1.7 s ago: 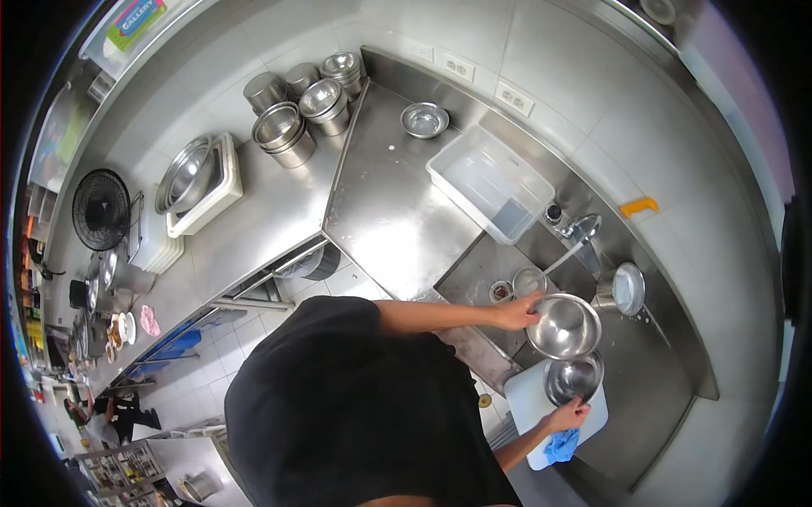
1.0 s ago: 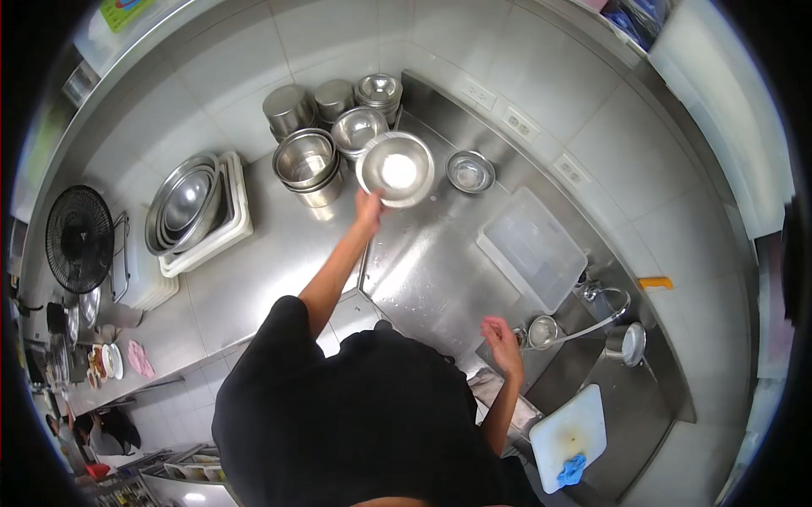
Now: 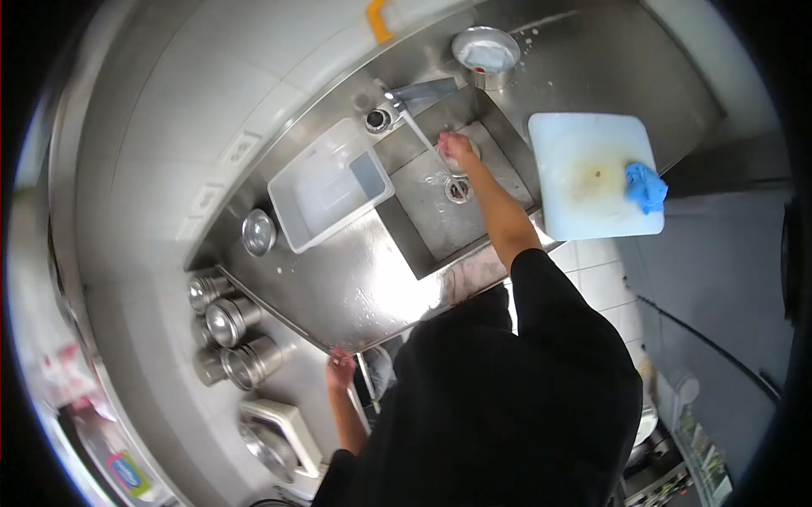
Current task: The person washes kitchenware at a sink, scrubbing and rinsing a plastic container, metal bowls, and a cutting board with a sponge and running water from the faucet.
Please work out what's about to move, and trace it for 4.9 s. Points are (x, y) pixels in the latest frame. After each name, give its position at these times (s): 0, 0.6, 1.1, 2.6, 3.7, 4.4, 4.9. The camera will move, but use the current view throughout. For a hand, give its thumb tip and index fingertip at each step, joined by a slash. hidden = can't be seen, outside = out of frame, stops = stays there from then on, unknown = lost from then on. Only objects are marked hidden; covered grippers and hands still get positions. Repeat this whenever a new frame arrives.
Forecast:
small steel bowl: (462, 152) (456, 156) (448, 171) (307, 258) (223, 323) stops
left hand: (334, 352)/(339, 349) (339, 393)/(342, 391) (398, 263)/(406, 256) (310, 290)/(295, 284) (310, 282)/(317, 276) (337, 216)/(350, 212) (389, 255)/(394, 247)
right hand: (441, 140)/(436, 142) (463, 164)/(469, 164) (450, 169)/(457, 168) (450, 185)/(452, 190) (415, 116)/(418, 107) (468, 154)/(459, 152) (636, 168)/(647, 156)

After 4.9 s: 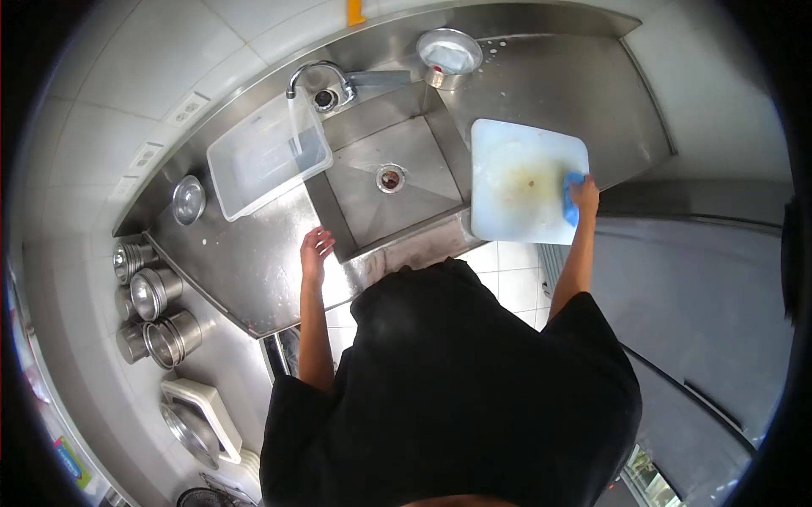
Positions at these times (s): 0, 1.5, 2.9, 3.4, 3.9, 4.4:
white plastic cutting board: (529, 183) (510, 196) (417, 250) (419, 250) (417, 257) (413, 259)
crumpled blue cloth: (574, 198) (491, 98) stops
soapy sponge: (448, 56) (448, 56) (443, 46) (406, 212) (425, 258) (429, 269)
left hand: (315, 235)/(321, 228) (470, 170)/(456, 175) (441, 291)/(430, 282) (453, 283)/(438, 275) (443, 293)/(436, 286) (441, 293)/(428, 289)
right hand: (571, 184)/(585, 175) (577, 232)/(572, 249) (437, 54)/(441, 39) (407, 212)/(400, 208) (425, 259)/(418, 253) (424, 265)/(417, 260)

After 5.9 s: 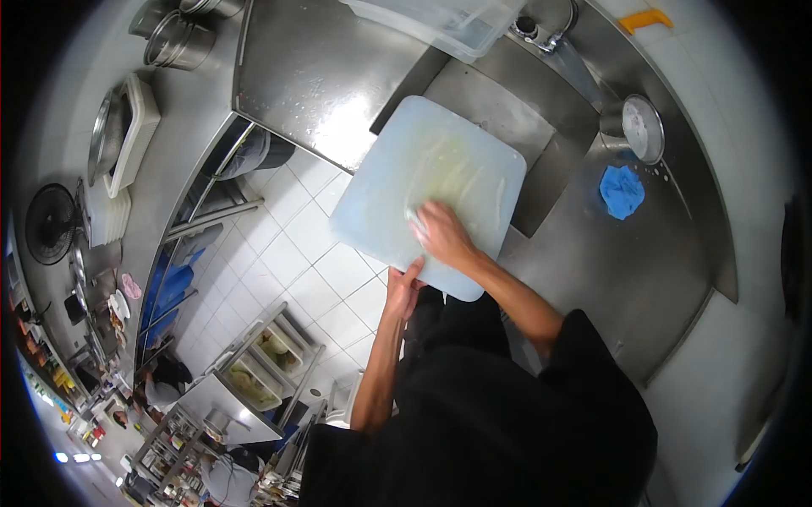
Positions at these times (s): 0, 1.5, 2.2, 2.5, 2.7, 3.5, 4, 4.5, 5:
white plastic cutting board: (430, 196) (413, 201) (419, 207) (435, 208) (433, 206) (434, 198) (441, 200) (437, 202) (431, 198)
soapy sponge: (419, 221) (350, 207) (350, 222) (509, 94) (638, 116) (510, 137) (479, 148) (459, 157) (466, 168)
left hand: (421, 261)/(418, 249) (389, 261)/(376, 248) (390, 266)/(383, 257) (390, 267)/(386, 263) (392, 267)/(387, 256) (427, 261)/(424, 245) (439, 262)/(429, 246) (419, 271)/(412, 256) (412, 259)/(400, 243)
right hand: (419, 218)/(421, 213) (350, 208)/(349, 204) (353, 220)/(355, 213) (513, 98)/(521, 98) (635, 110)/(644, 114) (508, 119)/(514, 130) (477, 146)/(479, 148) (452, 159)/(457, 160) (460, 169)/(462, 168)

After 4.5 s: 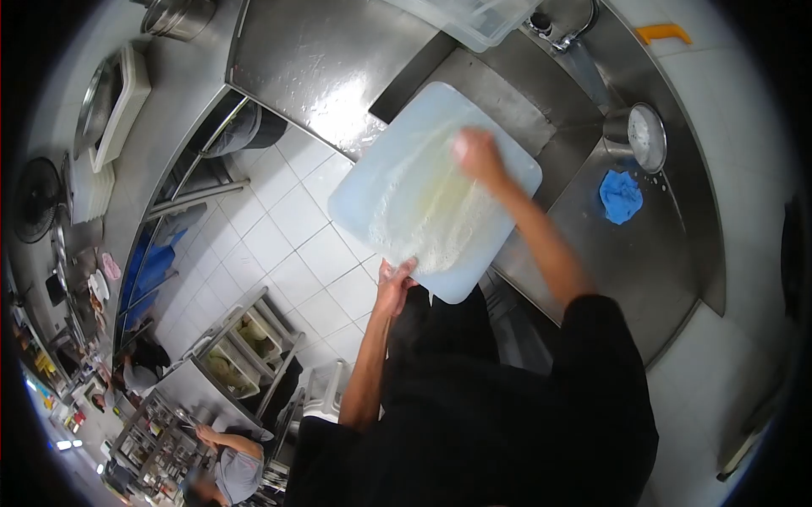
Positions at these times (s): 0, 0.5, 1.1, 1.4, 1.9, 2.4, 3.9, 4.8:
white plastic cutting board: (435, 191) (430, 186) (433, 199) (434, 190) (426, 185) (424, 192) (435, 199) (451, 183)
soapy sponge: (462, 147) (467, 159) (479, 115) (388, 216) (379, 188) (386, 112) (409, 156) (424, 190)
left hand: (412, 262)/(405, 247) (406, 249)/(394, 232) (421, 265)/(404, 245) (404, 255)/(399, 237) (374, 238)/(367, 221) (385, 252)/(371, 234) (392, 249)/(375, 230) (409, 245)/(404, 229)
right hand: (454, 149)/(460, 150) (461, 160)/(464, 158) (477, 118)/(479, 120) (388, 223)/(393, 224) (377, 191)/(381, 182) (389, 113)/(388, 109) (409, 163)/(407, 159) (431, 191)/(432, 188)

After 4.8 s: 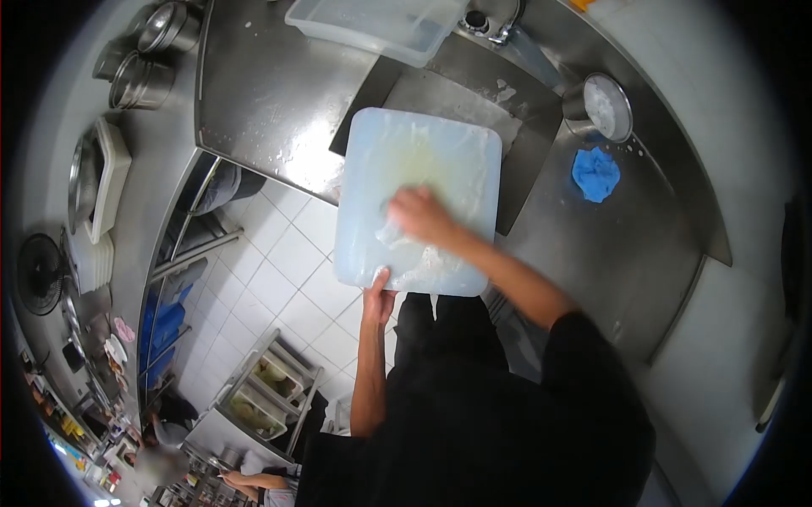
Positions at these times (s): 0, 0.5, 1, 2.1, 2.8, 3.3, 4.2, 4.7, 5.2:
white plastic cutting board: (419, 202) (419, 199) (418, 200) (421, 214) (423, 204) (399, 228) (401, 221) (410, 210) (404, 211)
soapy sponge: (392, 214) (413, 223) (436, 233) (409, 260) (494, 159) (468, 111) (598, 99) (384, 229) (386, 221)
left hand: (389, 269)/(384, 255) (388, 273)/(385, 259) (391, 274)/(386, 260) (396, 280)/(392, 260) (354, 231)/(348, 248) (381, 289)/(376, 268) (395, 270)/(388, 256) (408, 263)/(400, 249) (406, 262)/(404, 249)
right hand: (399, 214)/(399, 211) (417, 224)/(417, 218) (440, 234)/(443, 232) (413, 262)/(415, 256) (486, 152)/(493, 159) (467, 109)/(475, 98) (587, 107)/(599, 109) (385, 232)/(389, 221) (379, 216)/(387, 213)

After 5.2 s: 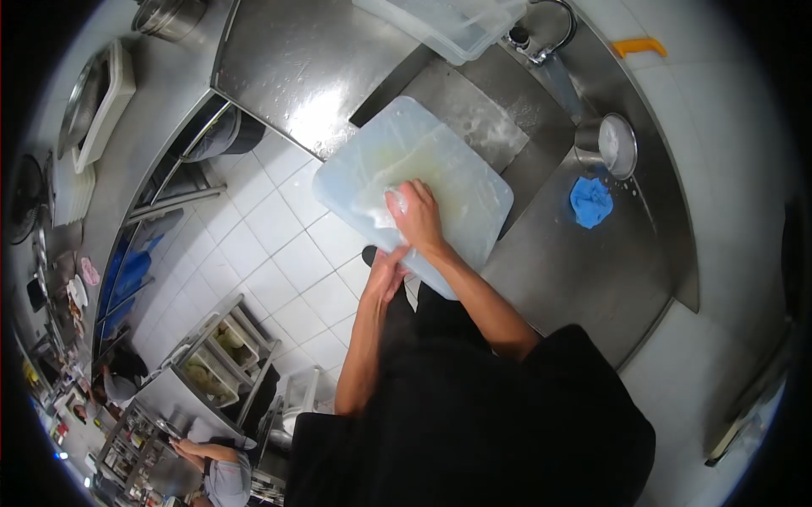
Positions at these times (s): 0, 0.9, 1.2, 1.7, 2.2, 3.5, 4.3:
white plastic cutting board: (414, 196) (413, 193) (413, 191) (417, 193) (416, 198) (431, 199) (433, 201)
soapy sponge: (397, 202) (378, 108) (415, 97) (411, 92) (423, 106) (471, 210) (472, 208)
left hand: (407, 246)/(404, 233) (371, 219)/(359, 212) (372, 224)/(361, 215) (370, 229)/(359, 221) (373, 227)/(362, 218) (377, 234)/(370, 229) (378, 230)/(374, 223)
right hand: (392, 195)/(400, 195) (372, 115)/(381, 113) (410, 96)/(416, 99) (409, 91)/(412, 94) (420, 107)/(426, 109) (467, 210)/(471, 209) (471, 210)/(476, 205)

